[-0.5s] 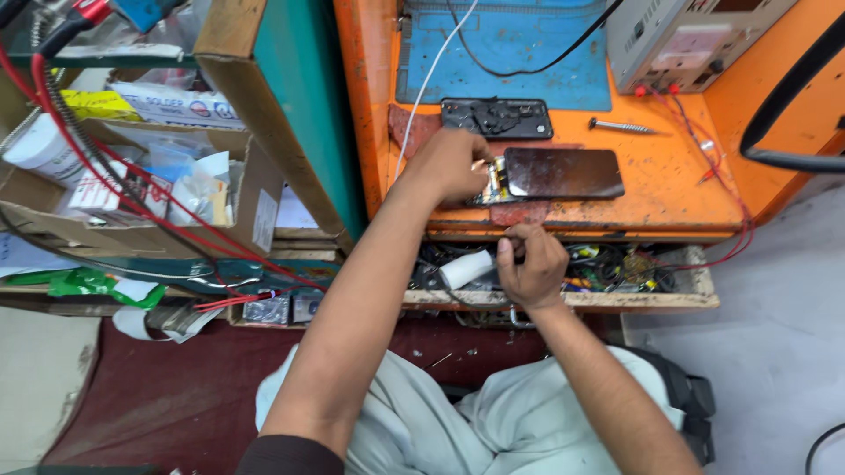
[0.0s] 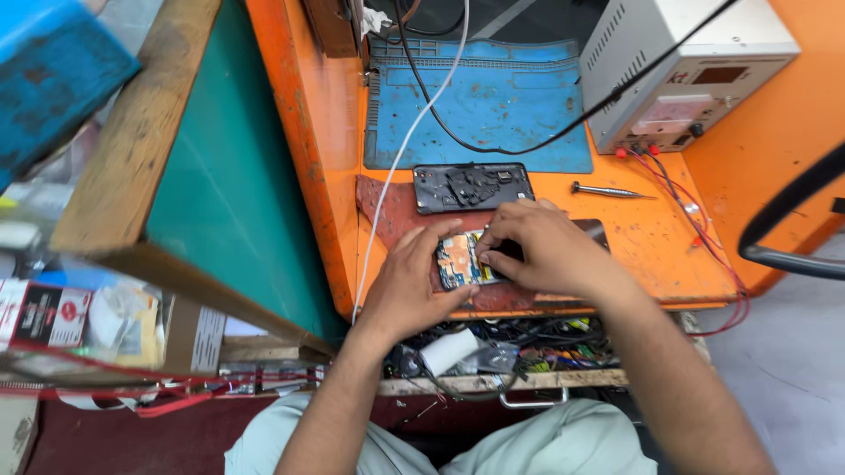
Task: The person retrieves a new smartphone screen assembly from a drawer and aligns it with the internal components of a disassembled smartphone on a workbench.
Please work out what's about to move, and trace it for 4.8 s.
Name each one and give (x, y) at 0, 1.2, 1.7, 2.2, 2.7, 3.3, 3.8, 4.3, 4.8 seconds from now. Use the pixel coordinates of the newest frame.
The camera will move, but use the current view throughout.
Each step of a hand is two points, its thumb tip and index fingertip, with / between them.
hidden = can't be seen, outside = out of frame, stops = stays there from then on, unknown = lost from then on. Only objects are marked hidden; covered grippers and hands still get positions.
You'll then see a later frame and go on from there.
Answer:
black smartphone screen assembly: (554, 251) (551, 228) stops
opened smartphone body with exposed circuit board: (470, 259) (464, 237) (462, 239) (461, 239) (461, 238) (465, 239) (464, 240) (472, 241) (463, 242)
left hand: (473, 292)/(458, 226) (470, 266)/(463, 215) (467, 271)/(480, 220) (471, 269)/(472, 220) (473, 269)/(468, 225) (472, 274)/(465, 230) (470, 273)/(466, 230) (469, 271)/(462, 247) (468, 271)/(446, 216)
right hand: (485, 262)/(485, 250) (506, 274)/(476, 210) (475, 272)/(480, 213) (484, 253)/(493, 223) (488, 262)/(492, 216) (487, 264)/(488, 217) (487, 263)/(488, 219) (486, 268)/(476, 216) (481, 276)/(478, 236)

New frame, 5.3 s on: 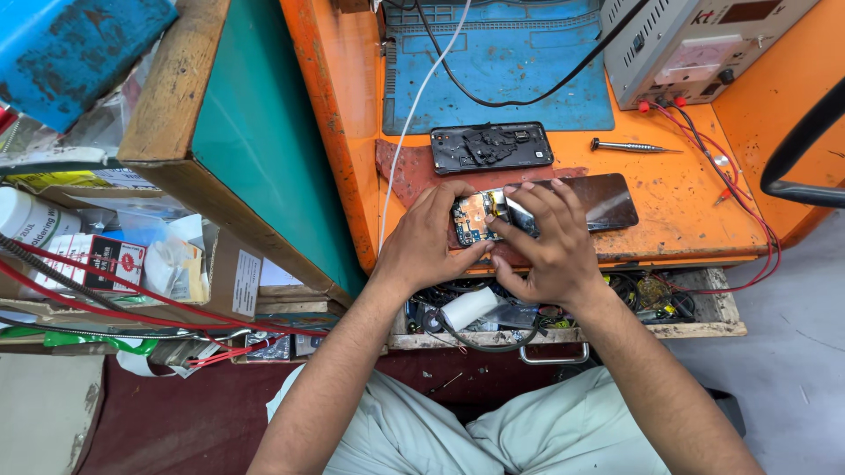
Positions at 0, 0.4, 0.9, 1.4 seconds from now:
left hand: (488, 246)/(468, 189) (490, 247)/(468, 192) (489, 246)/(486, 204) (490, 248)/(492, 198)
right hand: (495, 255)/(489, 220) (491, 252)/(499, 203) (485, 262)/(500, 222) (476, 261)/(494, 211)

